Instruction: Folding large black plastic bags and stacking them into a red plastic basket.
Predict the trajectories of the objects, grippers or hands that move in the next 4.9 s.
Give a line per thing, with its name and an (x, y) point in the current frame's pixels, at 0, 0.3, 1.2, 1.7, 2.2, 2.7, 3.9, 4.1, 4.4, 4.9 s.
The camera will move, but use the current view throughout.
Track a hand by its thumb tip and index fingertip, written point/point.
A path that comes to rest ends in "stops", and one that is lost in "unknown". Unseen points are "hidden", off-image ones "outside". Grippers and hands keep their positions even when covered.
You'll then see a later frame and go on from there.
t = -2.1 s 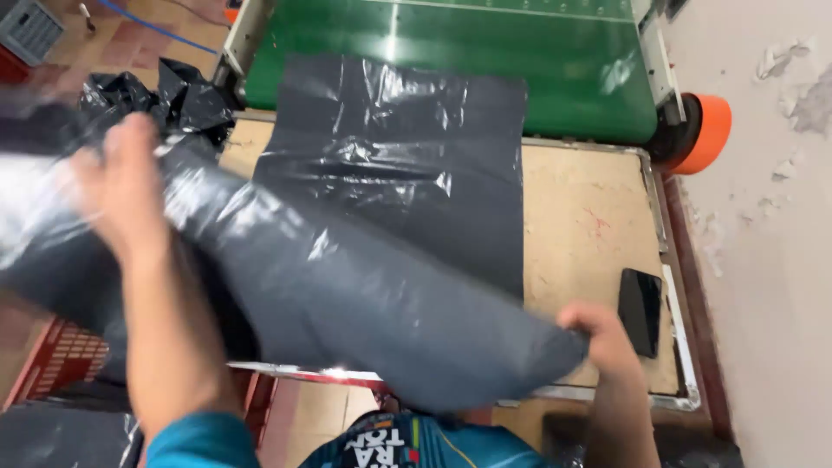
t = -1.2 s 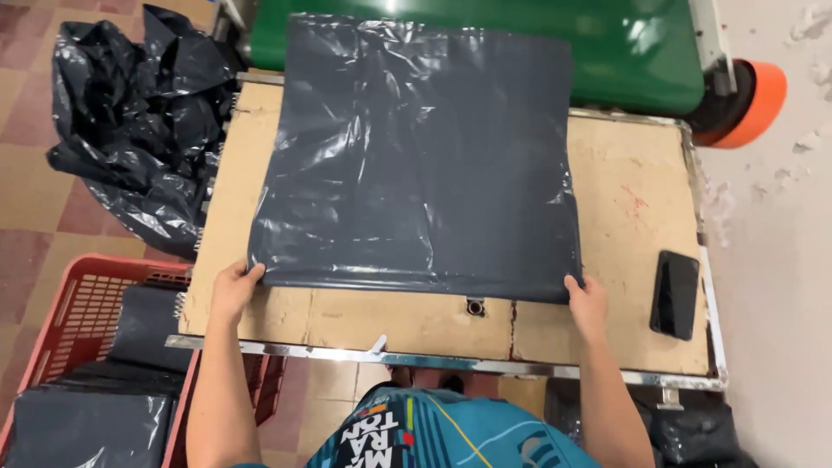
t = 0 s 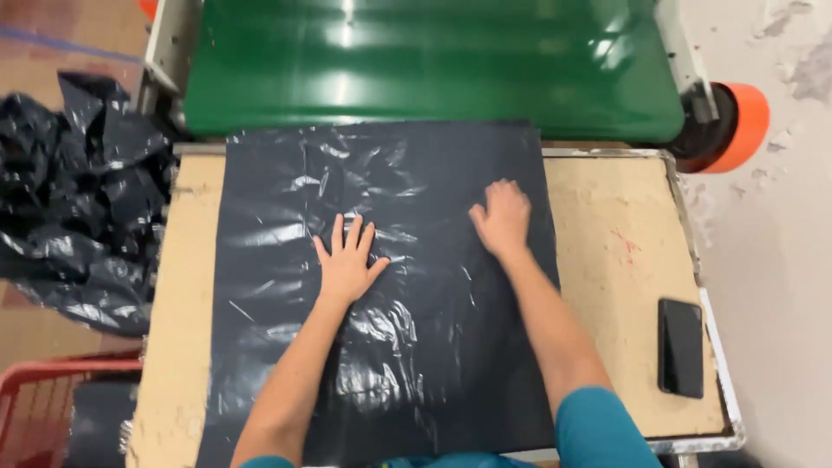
large black plastic bag: (383, 292) (386, 284) (401, 315) (399, 332) (404, 331) (397, 332) (402, 332) (400, 328) (392, 330) (415, 378)
left hand: (387, 260)/(373, 227) (388, 257)/(373, 225) (259, 220)/(291, 221) (239, 234)/(231, 235) (267, 238)/(260, 231) (201, 340)/(219, 320) (369, 329)/(358, 289) (352, 310)/(332, 268) (297, 400)/(299, 359) (386, 415)/(379, 409)
right hand: (474, 206)/(486, 194) (510, 151)/(533, 142) (545, 230)/(554, 219) (551, 283)/(537, 277) (510, 220)/(514, 215) (580, 297)/(573, 301) (422, 310)/(436, 274) (454, 282)/(469, 255) (434, 335)/(446, 296) (376, 456)/(375, 448)

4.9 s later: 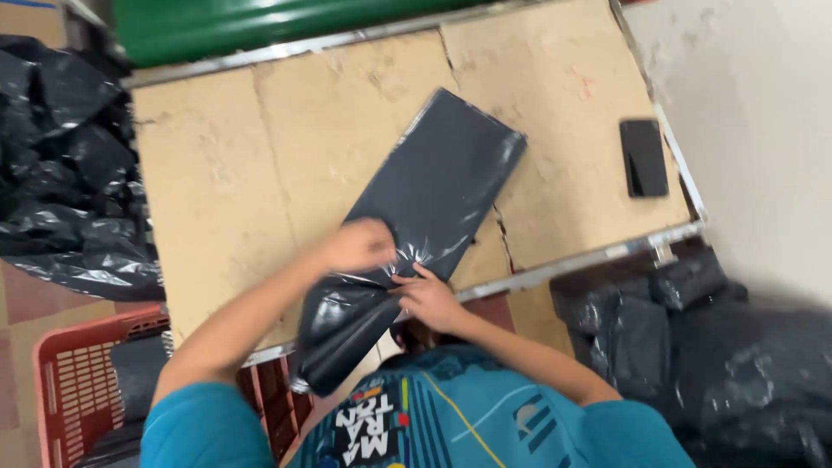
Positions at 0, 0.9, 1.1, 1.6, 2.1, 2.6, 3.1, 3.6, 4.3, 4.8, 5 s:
large black plastic bag: (413, 227) (439, 198) (435, 201) (432, 193) (478, 183) (322, 136) (200, 232) (222, 243) (215, 248) (137, 414) (137, 414)
left hand: (395, 258)/(389, 260) (372, 211)/(367, 218) (373, 209)/(367, 220) (406, 179)/(381, 173) (489, 140)/(480, 129) (247, 146)/(219, 140) (101, 219)/(94, 222) (114, 223)/(102, 230) (202, 168)/(129, 173) (122, 384)/(105, 395) (194, 347)/(162, 347)
right hand: (396, 301)/(394, 297) (512, 191)/(512, 185) (501, 178)/(517, 162) (439, 272)/(427, 226) (523, 218)/(548, 189) (406, 209)/(416, 171) (254, 215)/(241, 181) (267, 225)/(263, 199) (245, 265)/(227, 260) (258, 294)/(246, 294) (348, 236)/(338, 227)

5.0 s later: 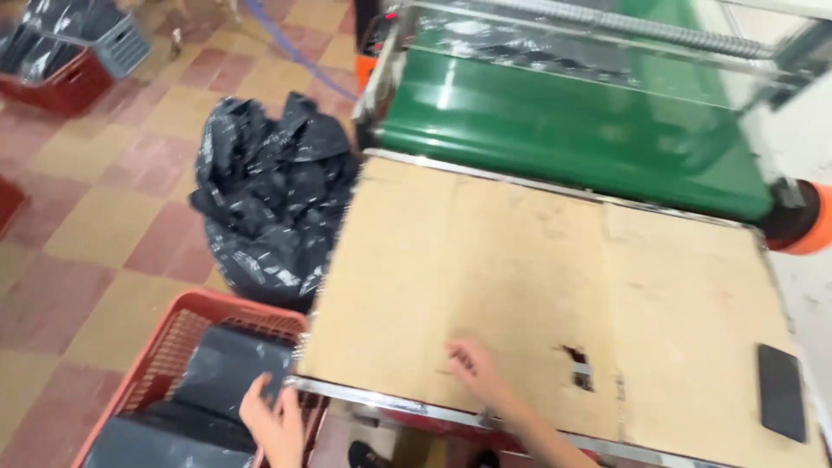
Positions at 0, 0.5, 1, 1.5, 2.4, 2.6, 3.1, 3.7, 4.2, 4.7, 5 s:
left hand: (288, 393)/(265, 380) (562, 366)/(550, 337) (505, 342)/(493, 315) (453, 301)/(445, 284) (447, 299)/(442, 287) stops
right hand: (453, 361)/(447, 349) (587, 356)/(597, 329) (574, 359)/(588, 330) (578, 326)/(594, 306) stops

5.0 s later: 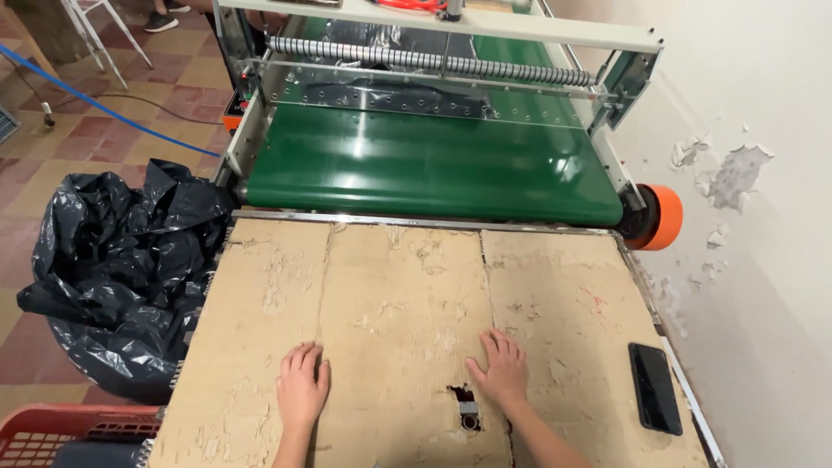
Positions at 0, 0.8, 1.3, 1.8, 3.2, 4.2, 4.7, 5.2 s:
large black plastic bag: (397, 75) (397, 75) (397, 75) (390, 172) outside (347, 430) outside outside
left hand: (325, 363)/(322, 349) (338, 338)/(340, 334) (382, 229)/(384, 236) (376, 216)/(382, 219) outside outside outside outside
right hand: (468, 359)/(481, 335) (468, 361)/(482, 336) (468, 362)/(481, 337) (472, 360)/(483, 340) outside outside outside outside

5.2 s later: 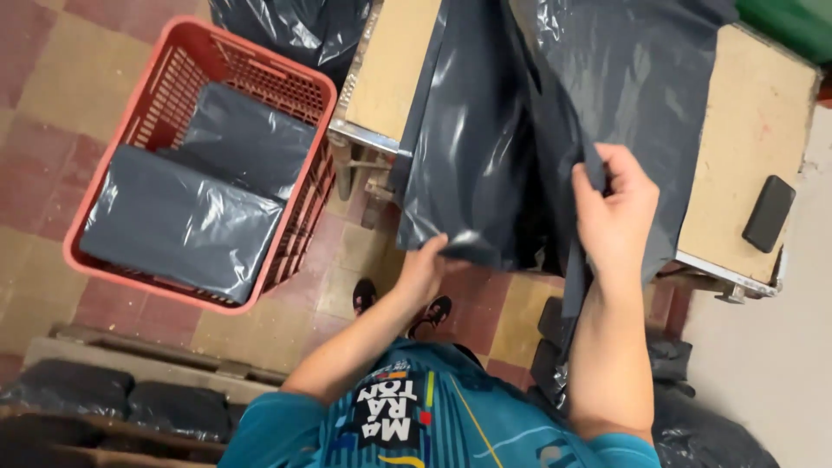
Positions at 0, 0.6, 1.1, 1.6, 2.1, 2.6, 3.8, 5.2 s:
large black plastic bag: (559, 124) (554, 162) (576, 126) (715, 142) (661, 16) (670, 2) (577, 35) (604, 83)
left hand: (448, 230)/(440, 221) (397, 237)/(399, 239) (422, 159)/(399, 141) (455, 205)/(448, 146) outside (448, 58)/(443, 70) outside outside
right hand: (579, 168)/(578, 153) (410, 249)/(411, 222) (651, 267)/(659, 285) (705, 329)/(705, 308) (776, 111)/(760, 121) (704, 181)/(705, 178) (682, 12)/(720, 13) (727, 98)/(707, 87)

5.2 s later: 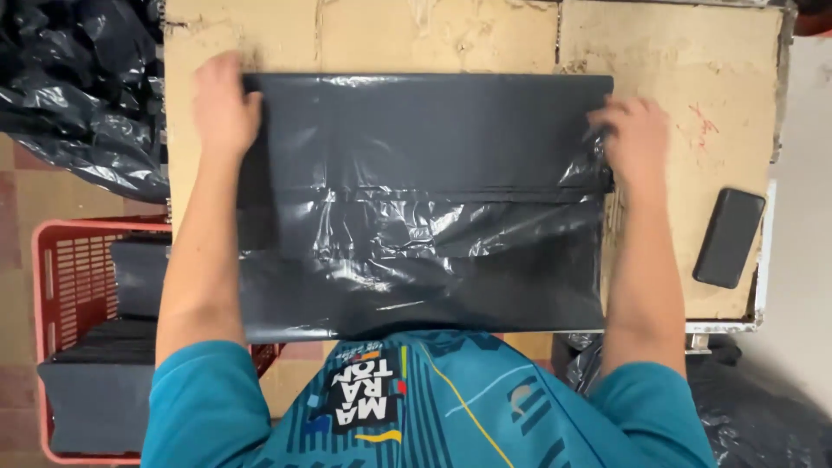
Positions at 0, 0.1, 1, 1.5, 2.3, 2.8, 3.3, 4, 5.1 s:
large black plastic bag: (422, 205) (421, 208) (424, 221) (424, 230) (424, 231) (425, 222) (504, 219) (513, 237) (262, 40)
left hand: (250, 98)/(232, 62) (276, 100)/(275, 65) (247, 249)/(242, 243) (292, 287)/(290, 282) (398, 223)/(382, 174) (316, 298)/(321, 286) (422, 189)/(430, 229) (488, 188)/(472, 162) (191, 41)/(176, 36)
right hand: (615, 136)/(587, 127) (580, 111)/(561, 85) (603, 253)/(598, 255) (536, 295)/(545, 289) (454, 205)/(471, 168) (380, 311)/(374, 261) (461, 303)/(461, 282) (512, 316)/(504, 307) (369, 83)/(378, 57)

